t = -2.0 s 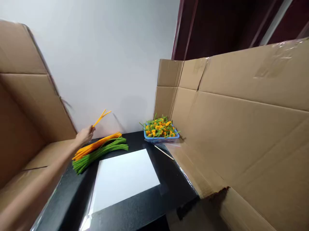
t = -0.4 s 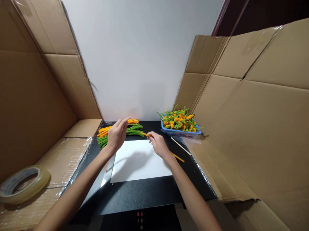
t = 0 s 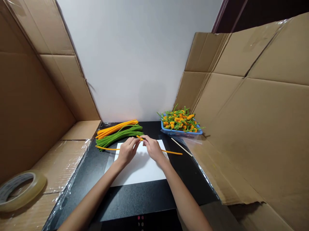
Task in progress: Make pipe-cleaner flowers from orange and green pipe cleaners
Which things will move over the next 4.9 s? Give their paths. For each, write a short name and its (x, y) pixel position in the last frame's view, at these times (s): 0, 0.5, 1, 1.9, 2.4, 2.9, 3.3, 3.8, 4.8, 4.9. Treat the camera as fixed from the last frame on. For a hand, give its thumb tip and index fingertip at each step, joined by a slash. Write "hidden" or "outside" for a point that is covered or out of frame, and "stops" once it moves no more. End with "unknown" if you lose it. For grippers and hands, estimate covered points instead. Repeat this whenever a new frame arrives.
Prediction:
pair of light orange pipe cleaners: (140, 139) (139, 141) (139, 143) (139, 143) (139, 144) (140, 145) (139, 146) (140, 146) stops
left hand: (139, 141)/(141, 141) (138, 144)/(138, 144) (139, 144)/(137, 142) (140, 144)/(139, 143) (138, 145)/(139, 145) (137, 147)/(139, 145) (138, 147)/(137, 145) (139, 148)/(140, 144) (141, 148)/(141, 149) (141, 148)/(141, 149)
right hand: (144, 140)/(139, 140) (140, 143)/(138, 141) (139, 144)/(138, 143) (141, 143)/(140, 144) (140, 144)/(139, 145) (140, 143)/(139, 145) (138, 145)/(138, 146) (141, 145)/(139, 146) (140, 146)/(141, 147) (140, 146)/(141, 148)

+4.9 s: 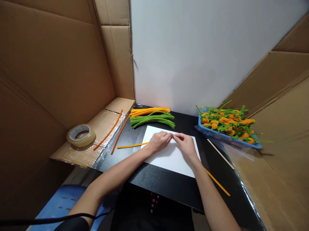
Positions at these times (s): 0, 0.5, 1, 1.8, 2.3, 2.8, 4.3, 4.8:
pair of light orange pipe cleaners: (172, 136) (173, 138) (172, 140) (173, 141) (173, 143) (175, 143) (175, 142) (173, 151)
left hand: (171, 137)/(169, 138) (171, 140)/(168, 141) (169, 141)/(167, 142) (171, 141)/(169, 142) (171, 141)/(171, 142) (169, 140)/(171, 141) (174, 141)/(173, 143) (171, 149)/(171, 153)

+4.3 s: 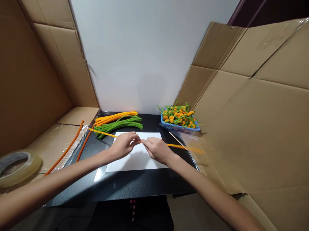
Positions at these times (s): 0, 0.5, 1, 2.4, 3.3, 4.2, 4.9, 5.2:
pair of light orange pipe cleaners: (141, 142) (142, 151) (144, 155) (112, 140) (92, 162) (91, 162) (88, 159) (88, 159)
thin wooden stick: (178, 141) (178, 141) (178, 141) (162, 140) (152, 143) (149, 148) (147, 155) (150, 147)
left hand: (140, 141)/(140, 143) (139, 149)/(140, 153) (140, 152)/(142, 155) (119, 135)/(121, 132) (140, 147)/(144, 142) (138, 147)/(139, 147) (136, 143)/(136, 147) (136, 143)/(137, 148)
right hand: (144, 144)/(143, 145) (147, 153)/(145, 153) (147, 160)/(146, 160) (156, 131)/(154, 133) (144, 141)/(142, 141) (143, 141)/(141, 149) (136, 159)/(145, 162) (142, 144)/(143, 150)

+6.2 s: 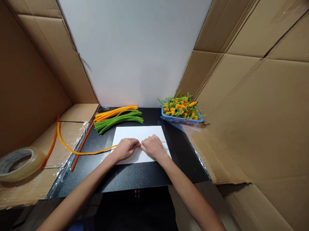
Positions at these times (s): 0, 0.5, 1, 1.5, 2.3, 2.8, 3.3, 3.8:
pair of light orange pipe cleaners: (94, 153) (99, 162) (99, 162) (98, 163) (103, 161) (103, 160) (103, 156) (113, 171)
thin wooden stick: (154, 143) (154, 140) (150, 142) (140, 133) (144, 131) (146, 131) (149, 137) (144, 128)
left hand: (139, 144)/(140, 147) (140, 143)/(143, 137) (138, 143)/(142, 141) (133, 138)/(138, 136) (136, 135)/(136, 134) (135, 135)/(134, 134) (135, 145)/(135, 135) (136, 137)/(135, 131)
right hand: (139, 144)/(144, 146) (140, 139)/(144, 143) (138, 141)/(139, 145) (136, 140)/(139, 143) (137, 138)/(138, 138) (138, 139)/(135, 136) (139, 139)/(139, 139) (139, 138)/(139, 139)

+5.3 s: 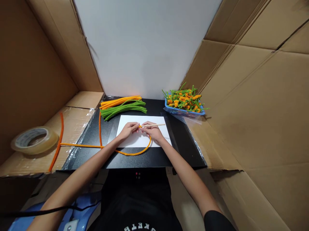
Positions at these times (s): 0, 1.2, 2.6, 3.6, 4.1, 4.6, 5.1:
pair of light orange pipe cleaners: (119, 152) (114, 149) (179, 128) (176, 143) (194, 155) (174, 139) (158, 135)
thin wooden stick: (152, 125) (148, 132) (149, 112) (151, 126) (156, 123) (153, 127) (156, 123)
left hand: (141, 124)/(139, 131) (138, 128)/(131, 132) (141, 111)/(137, 121) (145, 123)/(140, 131) (147, 121)/(140, 128) (146, 126)/(143, 131) (146, 121)/(140, 127)
right hand: (140, 128)/(141, 127) (140, 129)/(143, 131) (144, 118)/(143, 122) (146, 126)/(147, 129) (146, 129)/(147, 131) stops

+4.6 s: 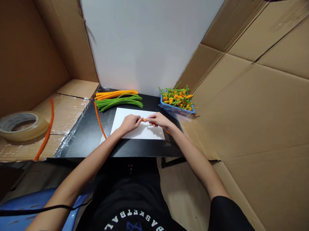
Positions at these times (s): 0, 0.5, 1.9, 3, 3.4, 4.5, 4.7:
pair of light orange pipe cleaners: (168, 132) (153, 127) (173, 139) (169, 136) (168, 137) (157, 132) (149, 123)
thin wooden stick: (150, 120) (153, 117) (153, 122) (151, 116) (156, 122) (150, 120) (151, 121)
right hand: (146, 121)/(146, 123) (144, 121)/(145, 125) (150, 121)/(150, 124) (147, 124)/(146, 126) (151, 124)/(151, 127) (149, 128)/(148, 132) (147, 127)/(146, 131)

